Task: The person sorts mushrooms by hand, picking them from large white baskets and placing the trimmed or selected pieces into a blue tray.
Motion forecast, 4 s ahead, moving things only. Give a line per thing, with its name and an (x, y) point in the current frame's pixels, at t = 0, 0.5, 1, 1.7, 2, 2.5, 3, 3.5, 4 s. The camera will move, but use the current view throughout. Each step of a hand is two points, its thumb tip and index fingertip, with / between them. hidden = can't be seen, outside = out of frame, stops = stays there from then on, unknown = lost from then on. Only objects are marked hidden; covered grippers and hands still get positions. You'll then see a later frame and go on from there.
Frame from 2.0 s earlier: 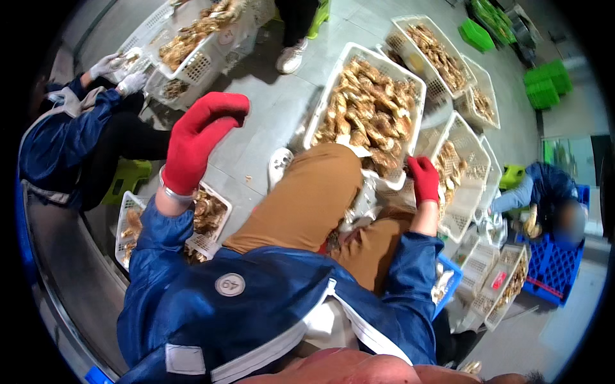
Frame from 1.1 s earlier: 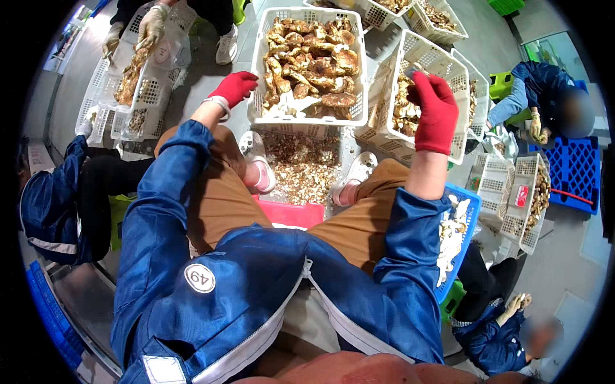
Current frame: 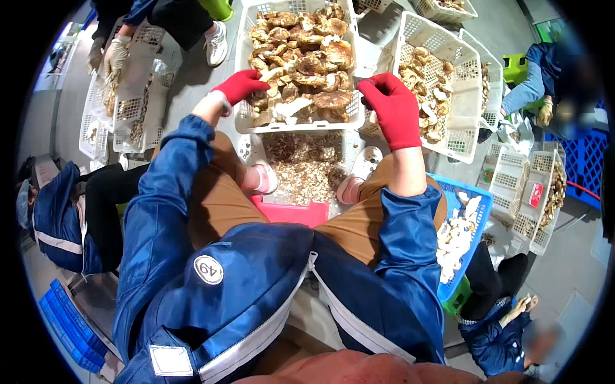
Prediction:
small metal blade: (360, 84) (338, 117) (344, 124) (325, 121) (331, 124) (312, 136) (319, 161) stops
slender mushroom with small cap: (270, 77) (269, 144) (275, 140) (294, 155) (301, 161) (295, 158) (286, 164) (280, 172) (286, 170)
left hand: (265, 83)/(263, 80) (253, 138)/(281, 130) (270, 147)/(278, 131) (295, 180)/(282, 120) (290, 190)/(297, 145) (301, 178)/(301, 137) (285, 181)/(292, 157) (280, 190)/(282, 159) (267, 179)/(284, 160)
right hand: (364, 83)/(365, 86) (340, 122)/(343, 122) (343, 134)/(346, 129) (332, 126)/(332, 127) (338, 129)/(341, 132) (317, 142)/(316, 136) (316, 172)/(321, 169) (318, 176)/(317, 161) (316, 172)/(316, 162)

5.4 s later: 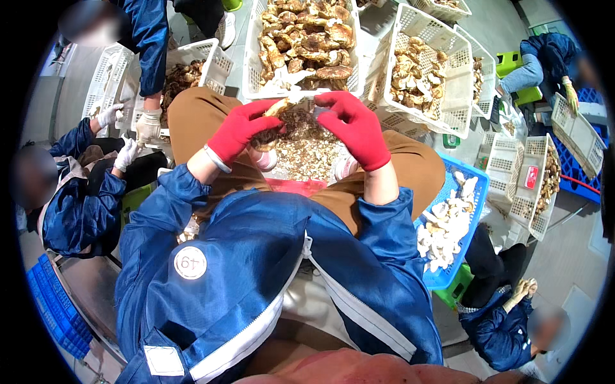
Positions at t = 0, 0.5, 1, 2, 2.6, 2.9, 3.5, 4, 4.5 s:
small metal blade: (309, 94) (317, 109) (313, 117) (310, 121) (324, 104) (435, 85) (428, 74) (378, 62) (319, 105)
slender mushroom with small cap: (276, 113) (280, 120) (271, 134) (276, 137) (297, 134) (417, 85) (418, 88) hidden hidden
curved mushroom with round brown cap: hidden hidden hidden hidden hidden hidden (313, 47) (300, 42) (279, 81)
left hand: (275, 120)/(286, 104) (288, 126)/(295, 111) (278, 117)/(290, 126) (273, 117)/(297, 123) (298, 112)/(311, 119) (301, 68)/(303, 67) (318, 58)/(319, 58) (298, 45)/(302, 48) (275, 86)/(290, 79)
right hand: (322, 119)/(324, 114) (315, 120)/(317, 110) (318, 127)/(321, 125) (316, 123)/(321, 118) (324, 110)/(321, 105) (442, 85)/(443, 89) (427, 67)/(431, 72) (376, 65)/(379, 70) (314, 112)/(321, 113)

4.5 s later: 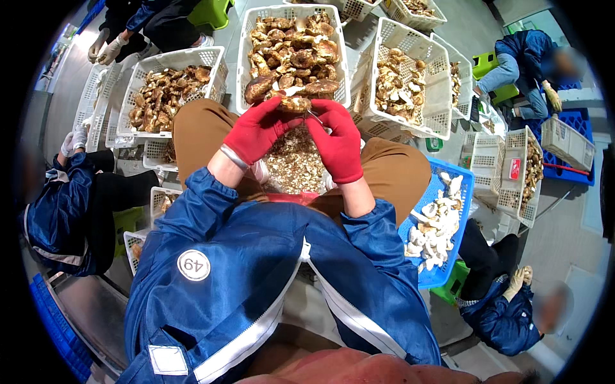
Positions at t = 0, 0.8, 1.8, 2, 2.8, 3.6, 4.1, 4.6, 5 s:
small metal blade: (314, 116) (303, 128) (320, 130) (314, 130) (315, 128) (318, 129) (304, 130) (316, 130) (316, 119)
curved mushroom with round brown cap: (275, 96) (268, 101) (283, 149) (283, 152) (293, 133) (296, 136) (290, 136) (284, 153) (281, 145)
left hand: (272, 100)/(285, 94) (280, 116)/(285, 93) (274, 125)/(290, 115) (289, 132)/(306, 126) (297, 149)/(299, 117) (287, 148)/(304, 119) (294, 152)/(302, 119) (297, 137)/(308, 131) (285, 122)/(301, 113)
right hand: (310, 123)/(316, 124) (309, 133)/(310, 120) (320, 139)/(328, 141) (313, 135)/(318, 135) (311, 132)/(315, 119) (316, 138)/(314, 130) (318, 133)/(318, 132) (317, 134)/(316, 124) (328, 129)/(325, 120)

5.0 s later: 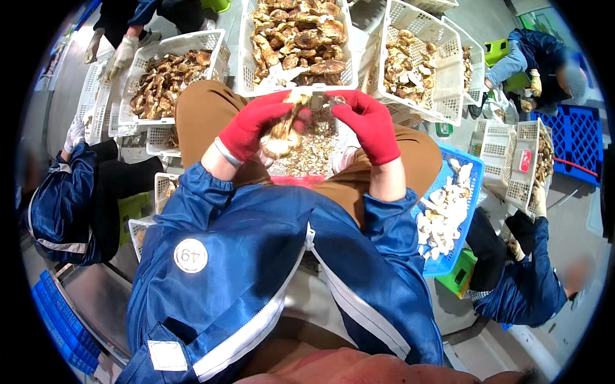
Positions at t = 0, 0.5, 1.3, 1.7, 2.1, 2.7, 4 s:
small metal blade: (321, 100) (332, 113) (322, 106) (425, 75) (401, 81) (362, 93) (328, 101)
curved mushroom with round brown cap: (284, 127) (286, 97) (288, 105) (408, 69) (414, 95) hidden hidden
mushroom with flat dark cap: hidden hidden hidden hidden hidden (302, 29) (297, 105)
left hand: (287, 103)/(305, 94) (274, 87)/(280, 66) (307, 125)/(305, 83) (315, 116)/(313, 83) (289, 108)/(291, 96) (311, 48)/(308, 35) (293, 119)/(305, 95)
right hand: (333, 110)/(330, 101) (330, 118)/(329, 120) (327, 111)/(326, 114) (430, 84)/(427, 83) (432, 83)/(433, 86) (360, 98)/(363, 95) (325, 111)/(328, 102)

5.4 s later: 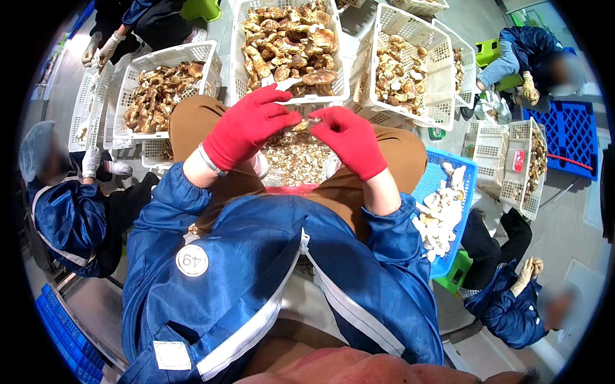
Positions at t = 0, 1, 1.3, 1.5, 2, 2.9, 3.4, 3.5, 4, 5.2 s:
small metal blade: (313, 120) (311, 117) (319, 118) (320, 117) (317, 121) (317, 115) (392, 87) (430, 86) hidden (415, 107)
mushroom with flat dark cap: (293, 126) (287, 131) (286, 137) (285, 140) (281, 147) (303, 137) (373, 107) (406, 84) (406, 84) hidden
large long-stemmed mushroom with ragged cap: (260, 75) (260, 75) (260, 75) (260, 75) (260, 75) (260, 75) (260, 75) (260, 75) (263, 88) (265, 44)
left hand: (277, 131)/(299, 118) (286, 133)/(297, 106) (283, 128)/(300, 114) (280, 128)/(301, 119) (286, 140)/(303, 125) (301, 135)/(299, 109) (312, 84)/(302, 64) (271, 58)/(259, 56) (266, 76)/(247, 70) (272, 66)/(274, 54)
right hand: (316, 128)/(315, 116) (314, 125)/(316, 120) (316, 127)/(313, 113) (318, 128)/(316, 112) (322, 129)/(318, 123) (318, 117)/(312, 115) (398, 89)/(397, 93) (436, 81)/(434, 82) (416, 79)/(416, 82) (420, 101)/(417, 103)

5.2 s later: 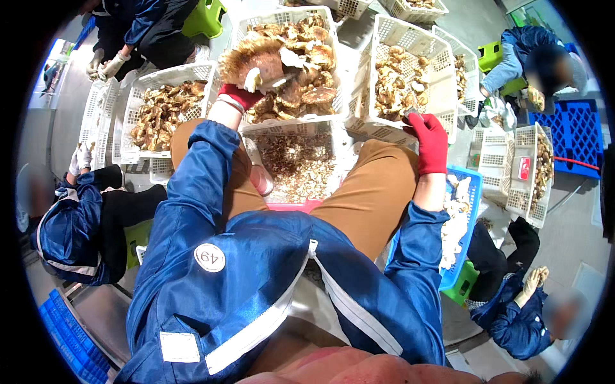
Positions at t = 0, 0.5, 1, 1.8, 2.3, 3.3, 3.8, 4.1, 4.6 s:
small metal blade: (407, 120) (348, 95) (347, 112) (347, 143) (337, 150) (336, 153) (347, 140) (355, 112) hidden
large long-stemmed mushroom with ragged cap: (255, 64) (261, 112) (260, 138) (269, 180) (273, 176) (273, 174) (283, 167) (299, 164) (325, 157)
left hand: (263, 86)/(265, 74) (264, 93)/(282, 76) (258, 135)/(293, 106) (257, 162)/(300, 143) (259, 169)/(307, 148) (267, 161)/(305, 148) (263, 155)/(304, 135) (285, 143)/(316, 127) (288, 124)/(303, 97)
right hand: (413, 114)/(410, 116) (344, 104)/(347, 106) (346, 119)/(352, 116) (347, 150)/(345, 138) (339, 158)/(338, 141) (339, 148)/(342, 149) (345, 149)/(352, 146) (354, 123)/(357, 111) (351, 98)/(353, 101)

